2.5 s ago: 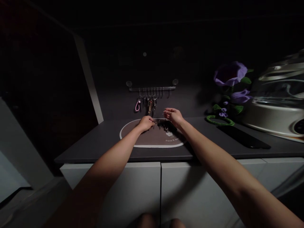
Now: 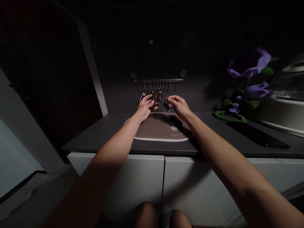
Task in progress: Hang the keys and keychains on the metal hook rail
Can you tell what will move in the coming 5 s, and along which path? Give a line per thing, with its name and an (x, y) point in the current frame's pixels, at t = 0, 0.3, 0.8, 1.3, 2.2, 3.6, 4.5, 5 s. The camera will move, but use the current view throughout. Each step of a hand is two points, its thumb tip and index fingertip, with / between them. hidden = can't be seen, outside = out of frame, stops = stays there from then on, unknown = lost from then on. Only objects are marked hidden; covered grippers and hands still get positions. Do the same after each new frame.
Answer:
black keys with ring and brown strap: (166, 104) (169, 103) (168, 108) (165, 111) (162, 111) (170, 94) (165, 95) (165, 96)
left hand: (155, 101)/(152, 94) (159, 106)/(159, 101) (164, 109)/(164, 106) (163, 105)/(162, 105) (161, 104)/(160, 103) (159, 107)/(159, 109) stops
right hand: (168, 98)/(168, 99) (170, 96)/(171, 97) (167, 98)/(167, 100) (163, 103)/(165, 104) (163, 104)/(163, 104) (171, 87)/(172, 87) (166, 86)/(164, 86) (166, 90)/(165, 90)

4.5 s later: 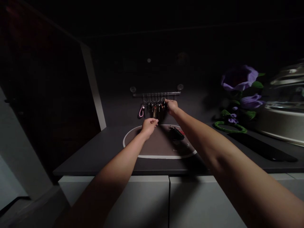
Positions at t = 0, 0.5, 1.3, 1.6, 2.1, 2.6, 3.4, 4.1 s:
key bunch with red tag and carabiner: (177, 133) (177, 133) (177, 133) (177, 133) (177, 133) (175, 132) (162, 131) (159, 128)
left hand: (158, 120)/(159, 122) (158, 120)/(159, 122) (158, 121)/(159, 123) (160, 121)/(160, 121) (176, 133)/(172, 134) (166, 132)/(164, 133) (151, 115)/(152, 117) (147, 113)/(148, 114)
right hand: (164, 99)/(163, 99) (165, 102)/(164, 102) (168, 105)/(168, 104) (173, 106)/(172, 106) (181, 119)/(181, 119) (180, 120)/(179, 120) (178, 120)/(177, 121) (172, 122)/(171, 123)

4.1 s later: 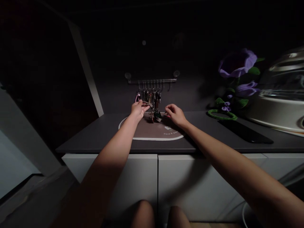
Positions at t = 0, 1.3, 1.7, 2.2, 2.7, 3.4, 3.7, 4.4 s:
key bunch with red tag and carabiner: (154, 115) (158, 114) (162, 113) (170, 110) (173, 106) (165, 94) (163, 93) (162, 93)
left hand: (142, 100)/(142, 101) (143, 99)/(145, 99) (145, 102)/(147, 101) (161, 113)/(160, 114) (159, 110)/(159, 112) (153, 108)/(154, 112) stops
right hand: (166, 108)/(165, 109) (162, 106)/(161, 107) (165, 103)/(165, 105) (175, 98)/(173, 101) (175, 92)/(174, 97) (167, 83)/(166, 86) (166, 82)/(165, 84) (165, 83)/(164, 85)

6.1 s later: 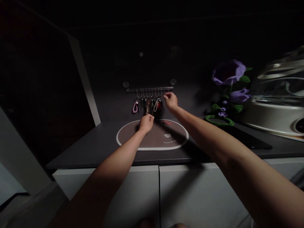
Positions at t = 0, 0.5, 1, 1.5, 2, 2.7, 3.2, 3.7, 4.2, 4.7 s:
small key with red tag: (167, 124) (167, 124) (167, 124) (160, 124) (158, 122) (157, 122) (158, 119) (161, 114) (168, 103) (163, 97)
left hand: (153, 117)/(154, 119) (156, 121)/(157, 121) (156, 123)/(157, 124) (155, 122)/(156, 123) (156, 119)/(157, 122) (155, 116)/(156, 118) stops
right hand: (164, 96)/(164, 95) (168, 115)/(167, 115) (163, 123)/(163, 122) (160, 125)/(159, 123) (159, 120)/(158, 121) (159, 117)/(159, 118) (159, 115)/(160, 116) (162, 110)/(163, 112) (169, 97)/(170, 100) (163, 91)/(163, 95)

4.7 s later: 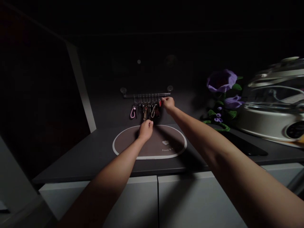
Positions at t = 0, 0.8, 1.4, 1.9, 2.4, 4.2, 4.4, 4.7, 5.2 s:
black keys with ring and brown strap: hidden hidden hidden hidden hidden hidden (151, 97) (154, 140) (154, 140)
key bunch with red tag and carabiner: (155, 111) (155, 111) (155, 111) (155, 111) (155, 111) hidden (155, 96) (159, 113) (166, 128)
small key with red tag: (161, 103) (161, 107) (174, 130) stops
pink loop keychain: (133, 113) (133, 113) (133, 113) (133, 113) (133, 113) (143, 99) (142, 99) (138, 116) (130, 130)
brown patterned strap keychain: (145, 113) (145, 113) (145, 113) (145, 113) (145, 113) (146, 99) (147, 102) (143, 120) hidden
silver keys with dark fob: (142, 110) (142, 110) (142, 110) (142, 110) (142, 110) hidden (139, 89) (140, 107) (130, 134)
left hand: (152, 122)/(153, 126) (151, 121)/(152, 124) (154, 123)/(149, 111) (146, 148)/(133, 120) (146, 145)/(131, 121) (145, 90)/(147, 90) (145, 92)/(145, 91) (143, 111)/(142, 109) (128, 129)/(132, 123)
right hand: (161, 97)/(161, 101) (162, 102)/(161, 103) (165, 111)/(166, 108) (166, 144)/(177, 117) (166, 144)/(171, 118) unknown

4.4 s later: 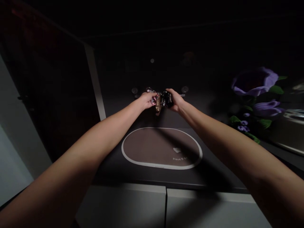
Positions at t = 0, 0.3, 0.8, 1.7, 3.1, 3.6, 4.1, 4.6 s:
black keys with ring and brown strap: (164, 101) (165, 148) (165, 148) (165, 148) hidden hidden hidden hidden
key bunch with red tag and carabiner: (168, 99) (172, 118) (178, 134) (175, 138) stops
pink loop keychain: (153, 101) (148, 118) (139, 132) (126, 135) (126, 135) (126, 135) (126, 135) hidden
brown patterned strap keychain: (158, 104) (154, 123) hidden hidden hidden hidden hidden hidden
silver keys with dark fob: (151, 91) (151, 111) (140, 139) stops
left hand: (157, 94)/(157, 93) (154, 114)/(153, 111) (138, 132)/(142, 125) (143, 134)/(147, 134) (150, 108)/(143, 121) (134, 124)/(135, 142) (136, 120)/(137, 137) (145, 122)/(144, 125)
right hand: (166, 88)/(163, 93) (166, 110)/(166, 113) (175, 133)/(174, 130) (152, 105)/(155, 106) (159, 110)/(158, 126) (173, 123)/(172, 142) (168, 121)/(168, 139) (153, 118)/(153, 120)

